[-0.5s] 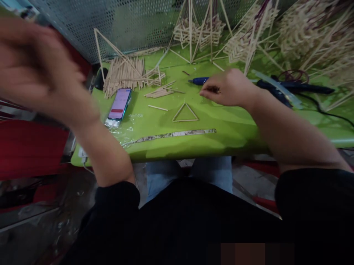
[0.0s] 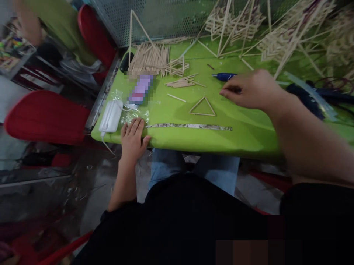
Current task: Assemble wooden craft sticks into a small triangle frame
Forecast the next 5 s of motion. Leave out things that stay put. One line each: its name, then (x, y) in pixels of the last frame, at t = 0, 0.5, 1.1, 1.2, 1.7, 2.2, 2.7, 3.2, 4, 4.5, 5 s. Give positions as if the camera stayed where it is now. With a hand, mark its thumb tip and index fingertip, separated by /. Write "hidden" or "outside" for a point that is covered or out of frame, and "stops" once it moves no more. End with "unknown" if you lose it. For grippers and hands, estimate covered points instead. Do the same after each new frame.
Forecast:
left hand: (149, 134)/(144, 120) (147, 134)/(147, 126) (141, 127)/(144, 127) (140, 127)/(143, 127) (138, 124)/(139, 124) (142, 127)/(144, 122) (150, 136)/(146, 125) (151, 138)/(151, 131) (196, 117)/(193, 101) (195, 113)/(195, 106) (196, 113)/(195, 107)
right hand: (223, 91)/(223, 92) (224, 90)/(220, 95) (224, 92)/(222, 92) (224, 92)/(224, 92) (222, 92)/(218, 94) (221, 92)/(215, 93) (222, 93)/(218, 96) (223, 92)/(217, 96) (219, 97)/(217, 99) (213, 102)/(214, 108) (212, 105)/(215, 110)

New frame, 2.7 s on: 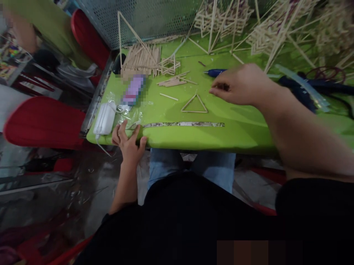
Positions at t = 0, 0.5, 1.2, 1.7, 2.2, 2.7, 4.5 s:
left hand: (144, 136)/(140, 125) (146, 138)/(145, 131) (189, 115)/(186, 99) (188, 111)/(187, 104) (189, 111)/(188, 105) (191, 111)/(188, 104) (164, 95)/(173, 99)
right hand: (212, 90)/(210, 93) (212, 88)/(208, 93) (210, 94)/(209, 95) (204, 99)/(206, 105) (204, 102)/(208, 107) (205, 104)/(207, 108) unknown

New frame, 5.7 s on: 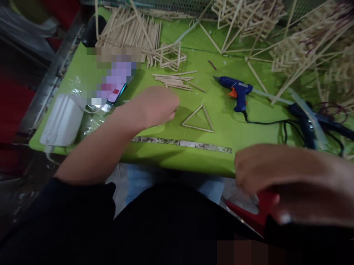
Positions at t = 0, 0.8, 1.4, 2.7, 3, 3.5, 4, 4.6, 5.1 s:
left hand: (169, 112)/(167, 115) (170, 114)/(167, 121) (167, 112)/(164, 120) (192, 127)/(200, 108) (193, 127)/(196, 123) (199, 127)/(196, 130) (198, 126)/(195, 128) (197, 124)/(197, 127) (198, 121)/(200, 123)
right hand: (255, 200)/(238, 189) (230, 103)/(232, 109) (213, 117)/(220, 119) (215, 122)/(207, 125) (216, 124)/(208, 129) (219, 125)/(209, 128) (214, 126)/(206, 129) (217, 126)/(211, 128) (214, 124)/(210, 128)

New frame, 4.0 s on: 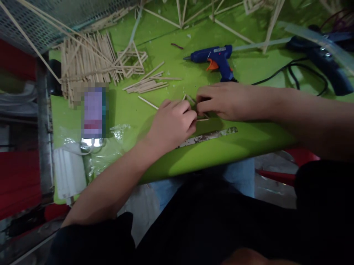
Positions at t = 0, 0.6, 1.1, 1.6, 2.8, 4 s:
left hand: (191, 119)/(190, 121) (188, 117)/(190, 121) (187, 115)/(191, 115) (179, 125)/(181, 106) (180, 121)/(178, 116) (183, 120)/(179, 114)
right hand: (208, 111)/(201, 118) (210, 109)/(205, 115) (206, 108)/(204, 115) (204, 109)/(203, 116) (204, 105)/(198, 110) (188, 113)/(185, 105)

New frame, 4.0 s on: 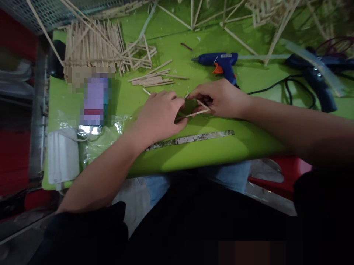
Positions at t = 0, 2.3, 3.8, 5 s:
left hand: (184, 118)/(180, 112) (183, 118)/(181, 112) (179, 108)/(179, 109) (185, 110)/(183, 102)
right hand: (189, 112)/(187, 104) (254, 71)/(262, 76) (199, 109)/(194, 110) (196, 106)/(192, 99)

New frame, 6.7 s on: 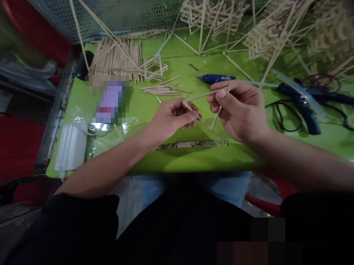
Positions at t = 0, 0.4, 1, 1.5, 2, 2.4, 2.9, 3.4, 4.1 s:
left hand: (206, 112)/(194, 114) (207, 114)/(192, 106) (204, 108)/(193, 110) (195, 99)/(187, 106) (195, 100)/(187, 105) (195, 99)/(186, 106) (196, 98)/(187, 105) (195, 97)/(186, 104) (194, 100)/(186, 104)
right hand: (213, 90)/(214, 93) (210, 93)/(213, 97) (208, 98)/(208, 97) (214, 92)/(210, 96) (218, 88)/(216, 94) (219, 86)/(218, 93) (220, 83)/(216, 92) (219, 88)/(218, 95) (217, 89)/(218, 100)

